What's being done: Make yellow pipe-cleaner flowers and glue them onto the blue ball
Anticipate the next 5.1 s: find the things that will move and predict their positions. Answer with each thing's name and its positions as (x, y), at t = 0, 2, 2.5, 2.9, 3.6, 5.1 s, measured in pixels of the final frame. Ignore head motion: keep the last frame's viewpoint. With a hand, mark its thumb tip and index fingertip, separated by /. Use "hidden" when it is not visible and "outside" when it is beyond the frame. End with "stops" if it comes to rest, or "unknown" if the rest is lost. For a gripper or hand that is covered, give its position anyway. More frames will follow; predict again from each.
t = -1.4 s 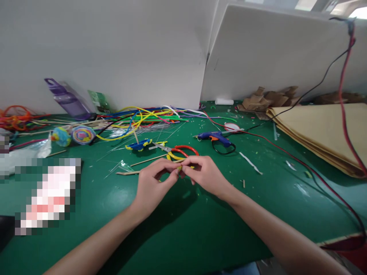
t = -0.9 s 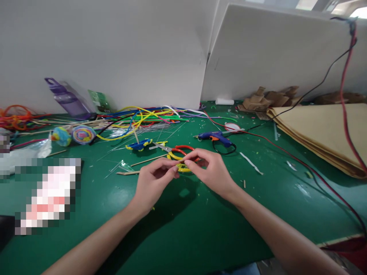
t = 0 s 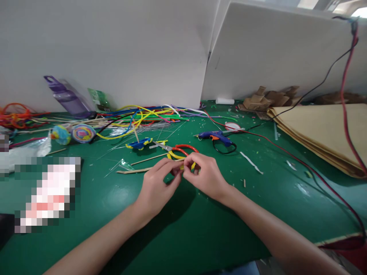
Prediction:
short yellow pipe cleaner: (182, 167) (184, 170) (186, 172) (191, 181) (187, 177) (189, 176)
left hand: (179, 171)/(185, 165) (185, 176)/(189, 166) (191, 184)/(188, 180) stops

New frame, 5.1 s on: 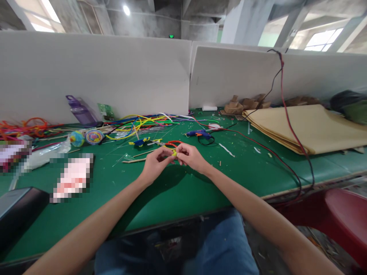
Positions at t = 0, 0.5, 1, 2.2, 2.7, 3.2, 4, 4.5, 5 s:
short yellow pipe cleaner: (174, 154) (174, 153) (175, 152) (173, 154) (173, 154) (175, 147) (181, 150) (181, 149) (186, 151)
left hand: (176, 158)/(174, 155) (174, 156)/(172, 155) (174, 158)/(174, 154) (173, 156)/(172, 155) (172, 156)/(172, 151) (164, 149)/(165, 152) (172, 156)/(172, 157) (174, 159)/(173, 157) (176, 165)/(180, 165)
right hand: (178, 155)/(178, 155) (177, 155)/(177, 156) (177, 154)/(177, 157) (176, 152)/(176, 155) (176, 153)/(176, 155) (184, 144)/(188, 148) (188, 140)/(190, 144) (191, 136)/(189, 138) (191, 139)/(195, 143)

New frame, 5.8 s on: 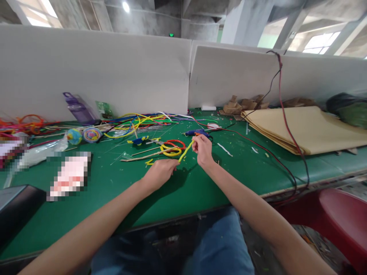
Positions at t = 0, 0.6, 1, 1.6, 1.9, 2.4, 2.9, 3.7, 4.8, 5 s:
short yellow pipe cleaner: (186, 151) (183, 142) (178, 143) (169, 144) (170, 146) (171, 153) (173, 162) (170, 154) stops
thin wooden stick: (146, 150) (146, 150) (149, 146) (160, 139) (159, 140) (170, 148) (177, 164) (170, 149) (170, 150) (173, 151)
left hand: (175, 165)/(179, 168) (150, 148)/(151, 147) (143, 149)/(146, 148) (159, 143)/(164, 150) (158, 142)/(163, 153) (166, 150)/(166, 160) (173, 165)/(171, 173) (168, 153)/(168, 162) (169, 152)/(167, 161) (169, 155)/(168, 165)
right hand: (193, 137)/(196, 142) (195, 133)/(197, 138) (191, 136)/(193, 138) (182, 145)/(181, 142) (183, 146)/(181, 144) (170, 159)/(169, 157) (174, 158)/(176, 161) (172, 156)/(170, 159) (174, 154)/(175, 157) (174, 154)/(174, 155)

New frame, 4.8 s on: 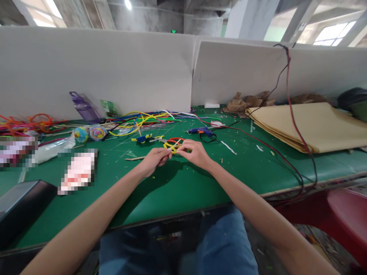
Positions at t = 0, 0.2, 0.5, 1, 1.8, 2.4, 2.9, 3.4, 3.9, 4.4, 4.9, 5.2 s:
short yellow pipe cleaner: (174, 150) (174, 151) (177, 158) (174, 150) (175, 157) (176, 152) (175, 156) (176, 147) (178, 152) (180, 147) (193, 146) (179, 151)
thin wooden stick: (174, 146) (176, 147) (180, 160) (175, 146) (174, 157) (178, 149) (174, 156) (176, 146) (176, 151) (173, 148) (169, 149) (175, 146)
left hand: (172, 149)/(170, 158) (173, 152)/(171, 162) (176, 163)/(171, 173) (172, 149)/(169, 159) (172, 159)/(168, 168) (174, 154)/(170, 164) (170, 158)/(168, 167) (172, 150)/(170, 159) (170, 156)/(176, 156) (165, 152)/(169, 154) (160, 149)/(163, 145) (171, 147)/(176, 144)
right hand: (177, 152)/(178, 154) (177, 152)/(177, 153) (178, 155)/(178, 157) (178, 150)/(179, 153) (179, 154)/(180, 156) (180, 149)/(181, 150) (180, 153)/(181, 156) (181, 147)/(183, 151) (178, 156)/(175, 151) (183, 148)/(184, 150) (191, 135)/(190, 136) (183, 144)/(181, 144)

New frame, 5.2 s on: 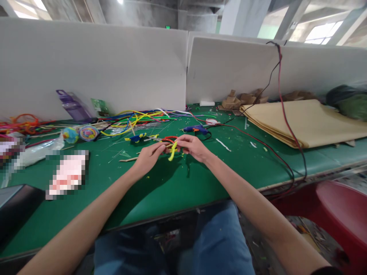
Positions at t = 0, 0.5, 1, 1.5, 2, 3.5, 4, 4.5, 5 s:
short yellow pipe cleaner: (173, 150) (168, 155) (162, 153) (161, 151) (165, 152) (175, 141) stops
left hand: (165, 147)/(170, 143) (169, 151)/(172, 146) (167, 150)/(169, 144) (165, 148)/(167, 143) (165, 149)/(168, 143) (159, 149)/(162, 147) stops
right hand: (177, 143)/(176, 143) (176, 145)/(173, 143) (166, 161)/(161, 154) (168, 159)/(161, 157) (169, 151)/(170, 150) (180, 137)/(180, 136) stops

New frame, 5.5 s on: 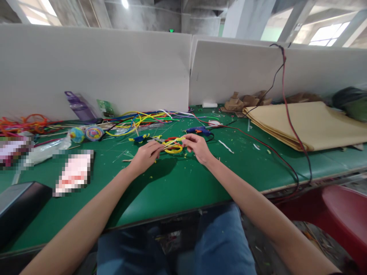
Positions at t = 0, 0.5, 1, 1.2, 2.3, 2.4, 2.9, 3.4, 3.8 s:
short yellow pipe cleaner: (178, 141) (177, 142) (177, 143) (177, 143) (171, 146) stops
right hand: (182, 140)/(181, 140) (181, 141)/(181, 142) (180, 143)/(180, 143) (180, 143)/(180, 143) (177, 148)/(178, 150) (177, 149)/(177, 151) (176, 150)/(177, 153) (179, 146)/(177, 141) (180, 146)/(178, 147)

